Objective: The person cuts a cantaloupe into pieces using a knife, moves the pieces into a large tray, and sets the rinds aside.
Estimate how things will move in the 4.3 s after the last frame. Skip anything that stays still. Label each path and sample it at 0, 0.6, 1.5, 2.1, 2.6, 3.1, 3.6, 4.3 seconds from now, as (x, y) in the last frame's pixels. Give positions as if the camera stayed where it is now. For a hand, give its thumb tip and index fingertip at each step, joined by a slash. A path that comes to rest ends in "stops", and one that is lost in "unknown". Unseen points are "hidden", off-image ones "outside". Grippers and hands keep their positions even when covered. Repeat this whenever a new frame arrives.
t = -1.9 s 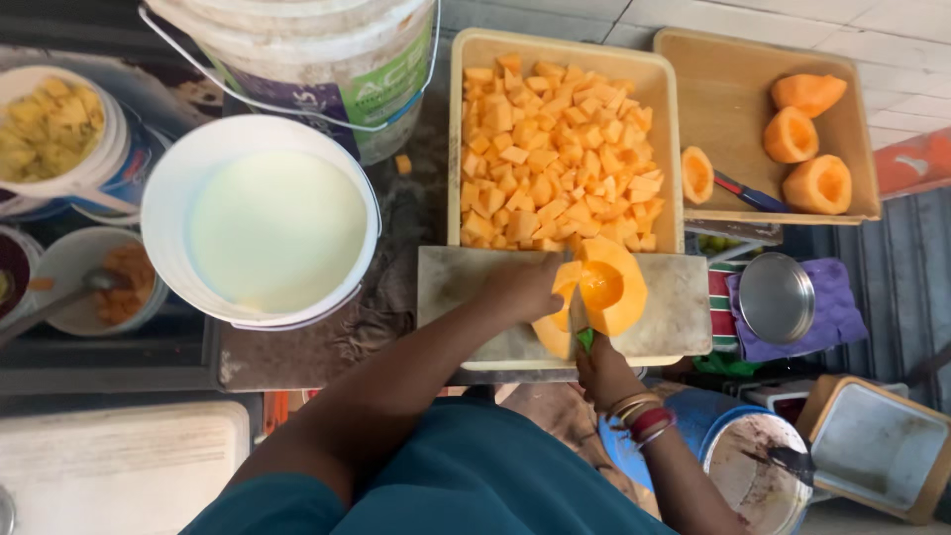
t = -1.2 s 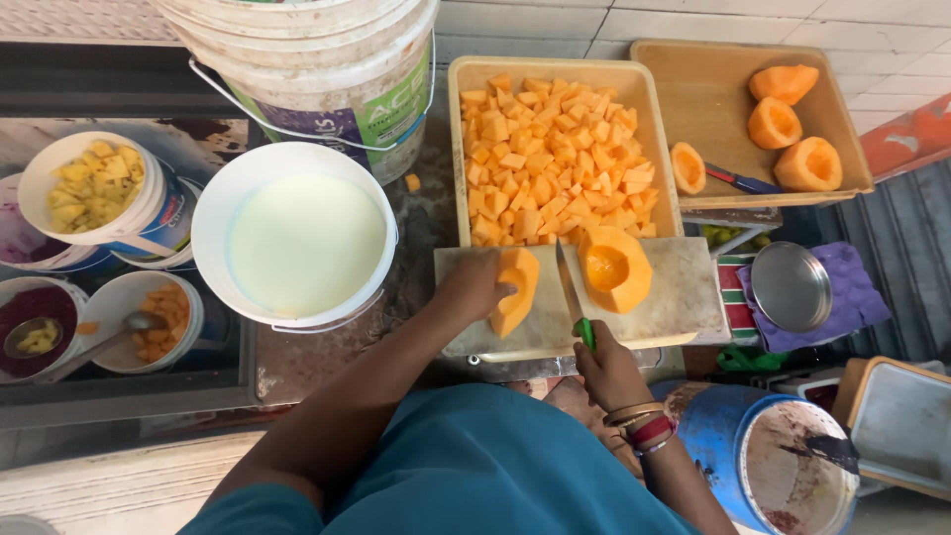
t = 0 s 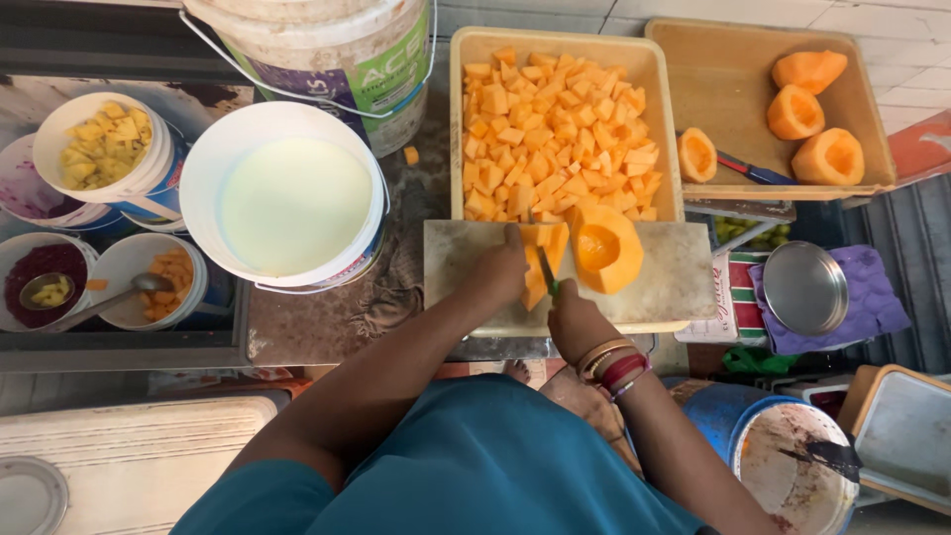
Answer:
green-handled knife: (545, 269) (557, 319) (576, 276) (549, 284) (529, 291) (530, 266) (513, 282) (628, 299)
cantaloupe wedge: (541, 260) (540, 259) (526, 256) (531, 259) (533, 255) (529, 258) (526, 253) (556, 243)
left hand: (527, 262)/(514, 236) (524, 271)/(512, 227) (500, 279)/(489, 249) (510, 288)/(491, 258) (502, 278)/(490, 259) (485, 280)/(475, 243) (471, 273)/(470, 269) (566, 290)/(572, 223)
right hand: (551, 309)/(563, 295) (568, 363)/(575, 349) (585, 334)/(596, 316) (552, 323)/(564, 309) (553, 321)/(555, 312) (534, 321)/(549, 306) (520, 330)/(533, 316) (606, 345)/(612, 343)

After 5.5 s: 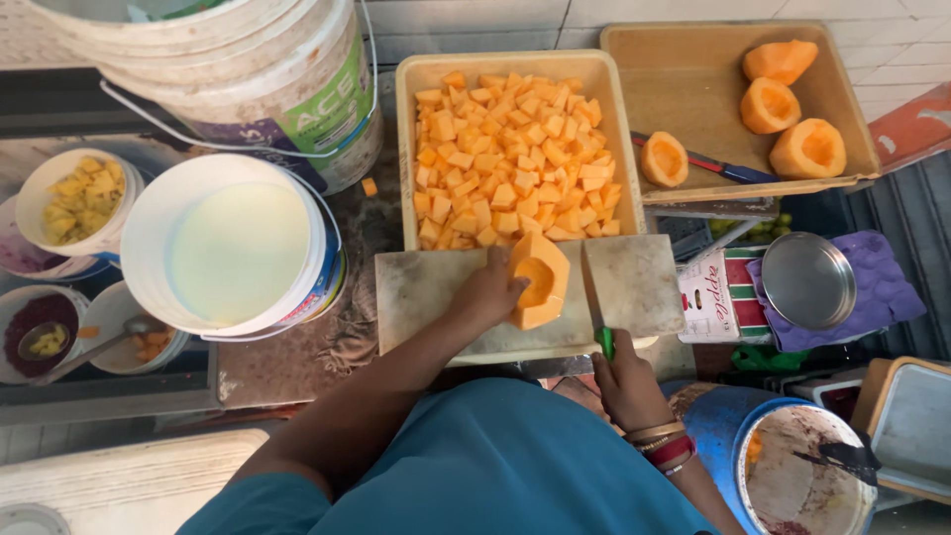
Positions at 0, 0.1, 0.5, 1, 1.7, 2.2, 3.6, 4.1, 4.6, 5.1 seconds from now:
green-handled knife: (596, 308) (584, 291) (572, 291) (567, 286) (549, 298) (534, 287) (592, 315) (569, 278) (525, 315) (525, 295)
peeled cantaloupe piece: (539, 279) (539, 278) (535, 276) (535, 274) (535, 272) (536, 279) (550, 280) (546, 279) (530, 278) (520, 283)
left hand: (524, 279)/(501, 254) (525, 279)/(505, 254) (527, 274)/(504, 257) (524, 272)/(503, 257) (521, 272)/(504, 256) (520, 276)/(506, 257) (524, 308)/(530, 260) (521, 283)/(518, 264) (501, 291)/(498, 270) (494, 324)/(479, 279)
right hand: (595, 353)/(601, 337) (588, 337)/(595, 321) (581, 343)/(591, 329) (570, 328)/(583, 314) (554, 340)/(565, 329) (549, 318)/(558, 315) (587, 364)/(601, 353) (569, 336)/(582, 328) (544, 343)/(547, 335) (545, 334)/(549, 324)

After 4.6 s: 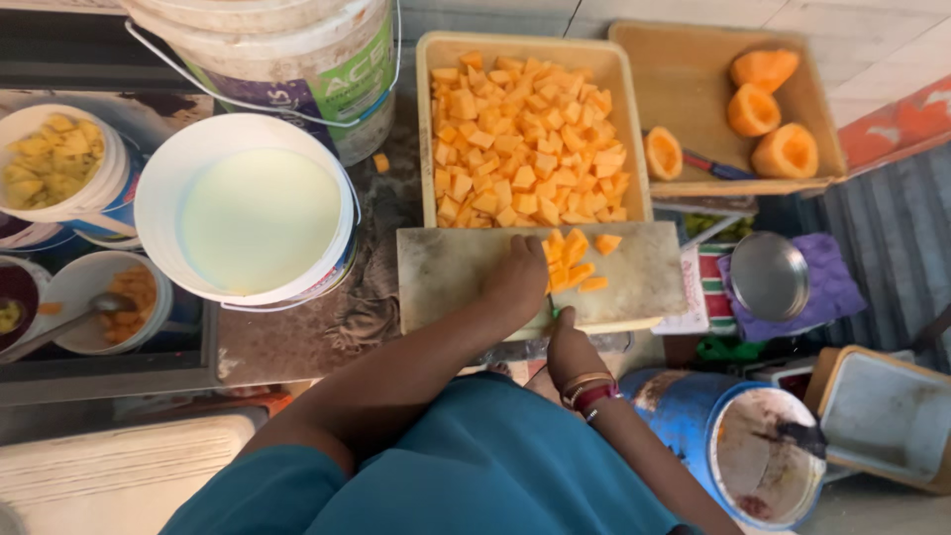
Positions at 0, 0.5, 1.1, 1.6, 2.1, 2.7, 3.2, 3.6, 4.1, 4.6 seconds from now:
green-handled knife: (551, 299) (555, 279) (547, 280) (526, 284) (522, 306) (594, 319) (607, 194) (589, 137) (612, 165) (580, 192)
peeled cantaloupe piece: (565, 262) (554, 266) (551, 264) (546, 262) (545, 262) (570, 255) (602, 176) hidden hidden hidden
left hand: (536, 272)/(534, 251) (526, 305)/(515, 260) (519, 307)/(501, 260) (490, 283)/(485, 252) (497, 287)/(487, 271) (542, 279)/(526, 221) (589, 196)/(589, 152) (571, 134)/(568, 100) (541, 167)/(526, 129) (543, 250)/(538, 221)
right hand: (570, 327)/(573, 319) (575, 317)/(577, 308) (566, 324)/(576, 314) (538, 331)/(547, 319) (533, 340)/(536, 320) (617, 331)/(631, 318) (615, 197)/(623, 174) (592, 147)/(608, 147) (632, 179)/(653, 183) (591, 214)/(606, 223)

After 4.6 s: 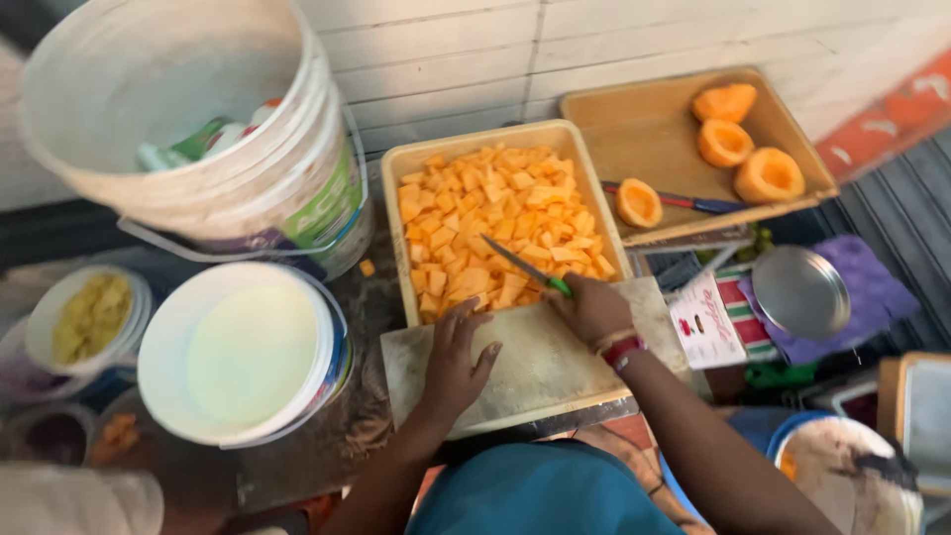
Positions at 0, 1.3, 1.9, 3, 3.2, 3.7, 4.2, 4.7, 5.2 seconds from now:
green-handled knife: (532, 270) (700, 158) (626, 214) (540, 319) (555, 330) (569, 344) (520, 323) (528, 341) (525, 350)
large hollowed cantaloupe piece: (768, 175) (736, 171) (624, 240) (540, 316) (542, 316) (563, 305) stops
left hand: (497, 343)/(486, 316) (554, 319)/(549, 311) (552, 303)/(547, 288) (525, 329)/(489, 313) (522, 326)/(488, 309) (491, 335)/(466, 323) (493, 328)/(471, 326) (492, 328)/(472, 326) (489, 329)/(465, 322)
right hand: (545, 291)/(565, 294) (706, 181)/(724, 183) (639, 275)/(639, 246) (566, 333)/(572, 330) (588, 358)/(593, 349) (582, 376)/(587, 366) (553, 371)/(555, 353) (561, 389)/(562, 370) (547, 381)/(547, 365)

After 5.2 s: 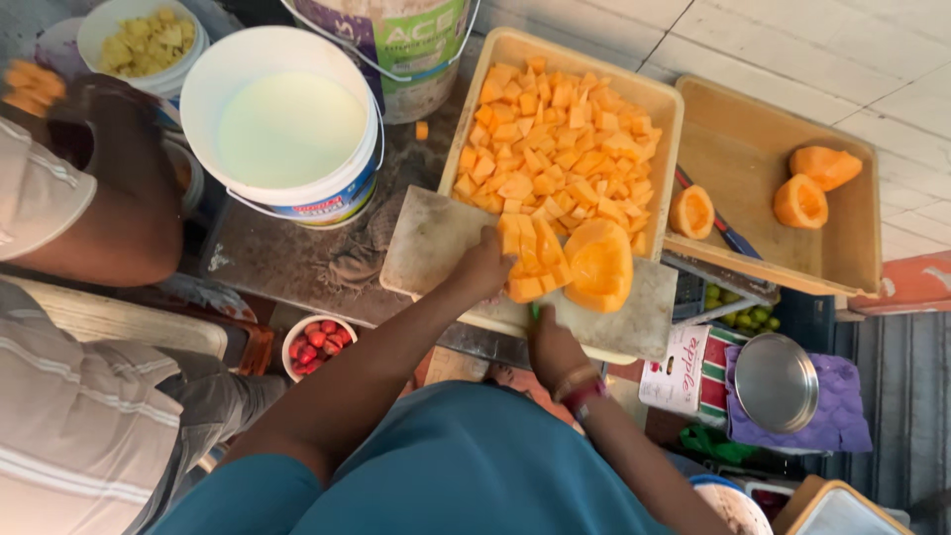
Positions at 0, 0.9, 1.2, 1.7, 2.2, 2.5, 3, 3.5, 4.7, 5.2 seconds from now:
green-handled knife: (533, 297) (561, 304) (568, 303) (560, 292) (535, 286) (512, 257) (497, 248) (474, 268) (603, 300) (532, 275)
curved cantaloupe slice: (520, 257) (504, 281) (497, 268) (495, 288) (468, 241) (464, 243) (469, 245) (460, 242) hidden hidden
left hand: (516, 257)/(497, 240) (512, 240)/(507, 232) (484, 222)/(481, 218) (480, 269)/(502, 259) (448, 261)/(444, 230) (462, 298)/(439, 233) (449, 298)/(443, 238) (430, 283)/(433, 241) (562, 196)/(548, 157) (504, 297)/(481, 248)
right hand: (537, 334)/(545, 321) (560, 354)/(571, 339) (563, 348)/(569, 334) (556, 341)/(562, 326) (543, 335)/(556, 322) (517, 318)/(529, 301) (504, 307)/(513, 299) (499, 309)/(503, 295) (590, 350)/(595, 338) (543, 321)/(552, 305)

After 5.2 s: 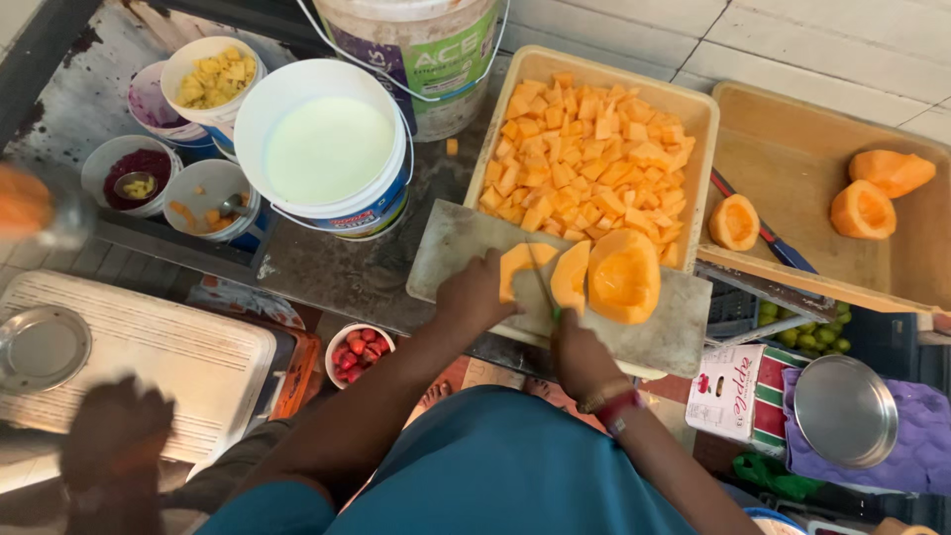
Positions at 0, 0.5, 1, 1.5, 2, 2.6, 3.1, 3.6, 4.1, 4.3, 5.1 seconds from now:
green-handled knife: (545, 288) (526, 298) (564, 289) (647, 324) (647, 324) (554, 303) (535, 307) (529, 320) (663, 338) (707, 356) (641, 276)
large hollowed cantaloupe piece: (624, 275) (624, 275) (624, 275) (624, 275) (624, 275) (624, 275) (624, 275) (624, 275) (624, 275) (624, 275) (603, 279)
thick cantaloupe slice: (569, 276) (569, 276) (569, 276) (569, 276) (572, 280) (524, 269) (525, 274) (534, 274) hidden hidden hidden
left hand: (517, 310)/(494, 263) (486, 299)/(477, 268) (511, 294)/(497, 245) (613, 191)/(628, 160) (579, 297)/(555, 252) (510, 294)/(502, 268) (507, 296)/(502, 281) (506, 297)/(499, 291) (611, 220)/(617, 180) (659, 243)/(687, 220) (594, 277)/(576, 230)
right hand: (558, 333)/(567, 317) (531, 339)/(542, 328) (569, 340)/(576, 322) (632, 366)/(643, 351) (625, 370)/(635, 356) (567, 345)/(576, 330) (552, 352)/(561, 340) (549, 358)/(555, 345) (648, 383)/(657, 374) (678, 387)/(688, 384) (637, 331)/(649, 318)

